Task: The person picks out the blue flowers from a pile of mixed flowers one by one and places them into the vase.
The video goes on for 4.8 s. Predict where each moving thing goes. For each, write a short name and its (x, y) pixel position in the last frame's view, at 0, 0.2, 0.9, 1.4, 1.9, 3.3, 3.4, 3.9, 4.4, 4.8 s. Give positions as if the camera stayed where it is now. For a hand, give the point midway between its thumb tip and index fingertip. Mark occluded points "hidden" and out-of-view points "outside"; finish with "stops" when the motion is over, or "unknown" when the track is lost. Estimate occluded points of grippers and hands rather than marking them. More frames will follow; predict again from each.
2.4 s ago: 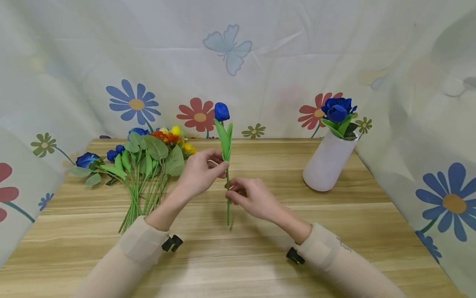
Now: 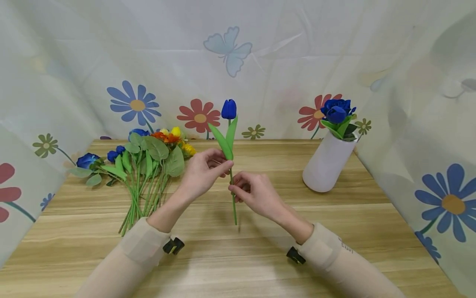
blue tulip with green leaves: (229, 151) (229, 152) (231, 153) (231, 155) (234, 159) (248, 158) (251, 156) (263, 149) (268, 149) (268, 148)
left hand: (236, 162) (236, 162) (236, 162) (236, 164) (238, 167) (230, 166) (228, 167) (219, 167) (211, 168) (210, 169)
right hand: (233, 188) (233, 188) (235, 185) (236, 182) (238, 171) (252, 166) (255, 164) (271, 156) (277, 152) (279, 149)

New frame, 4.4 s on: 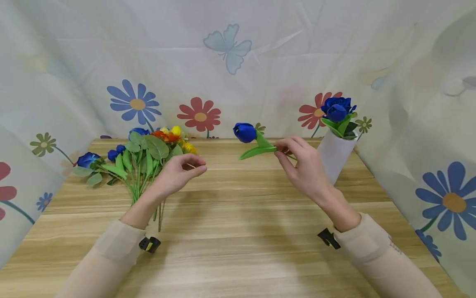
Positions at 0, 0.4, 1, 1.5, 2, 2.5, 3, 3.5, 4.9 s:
blue tulip with green leaves: (268, 147) (268, 146) (274, 141) (283, 136) (301, 121) (322, 111) (330, 110) (333, 112) (333, 116)
left hand: (211, 166) (210, 167) (209, 168) (207, 168) (207, 169) (207, 169) (206, 170) (205, 171) (202, 172)
right hand: (277, 151) (280, 148) (287, 141) (296, 135) (311, 124) (326, 118) (333, 117) (335, 120) (336, 125)

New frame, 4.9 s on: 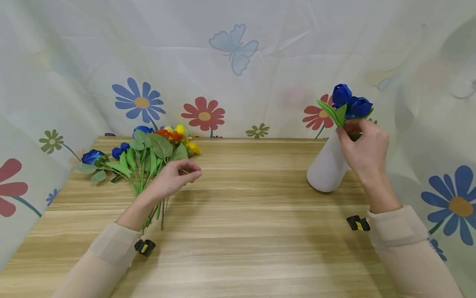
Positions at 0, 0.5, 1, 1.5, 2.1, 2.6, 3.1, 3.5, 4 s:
left hand: (206, 172) (206, 173) (205, 173) (205, 173) (203, 174) (201, 175) (197, 173) (191, 170) (172, 159)
right hand: (342, 127) (343, 129) (343, 127) (345, 127) (344, 132) (345, 133) (338, 143) (325, 155) (316, 161)

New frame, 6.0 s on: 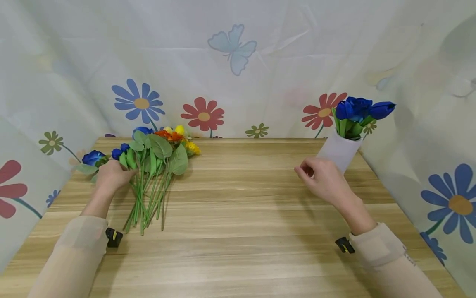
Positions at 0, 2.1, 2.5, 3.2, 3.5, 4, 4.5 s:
blue rose with leafy stem: (104, 165) hidden (108, 166) (119, 157) (129, 154) (144, 150) (159, 150)
right hand: (298, 172) (299, 175) (299, 175) (299, 176) (298, 177) (297, 178) (292, 180)

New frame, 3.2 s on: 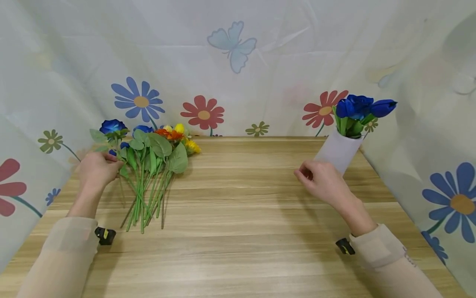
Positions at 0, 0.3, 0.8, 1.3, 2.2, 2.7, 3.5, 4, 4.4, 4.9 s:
blue rose with leafy stem: (118, 156) (128, 153) (142, 149) (158, 149) (186, 153) (198, 152) (217, 157) (226, 156) (230, 155) (230, 156)
left hand: (128, 162) (137, 161) (151, 159) (166, 159) (194, 163) (205, 163) (224, 168) (234, 168) (238, 168) (237, 165)
right hand: (299, 175) (298, 176) (297, 177) (292, 179) (274, 184) (268, 186) (250, 192) (236, 196) stops

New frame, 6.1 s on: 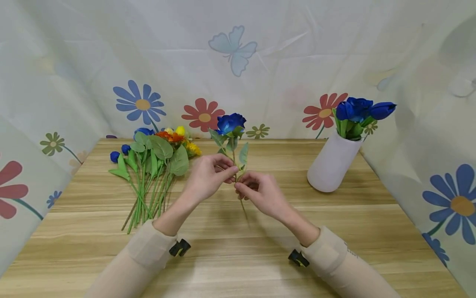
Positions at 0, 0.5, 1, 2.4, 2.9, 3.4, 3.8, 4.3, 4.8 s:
blue rose with leafy stem: (234, 160) (236, 160) (237, 161) (247, 160) (263, 156) (279, 147) (295, 139) (312, 128) (330, 114)
left hand: (240, 169) (240, 165) (241, 167) (241, 170) (231, 172) (219, 171) (210, 171) (201, 172) (191, 172)
right hand: (240, 185) (241, 187) (243, 181) (253, 177) (267, 169) (283, 160) (298, 152) (314, 142) (330, 132)

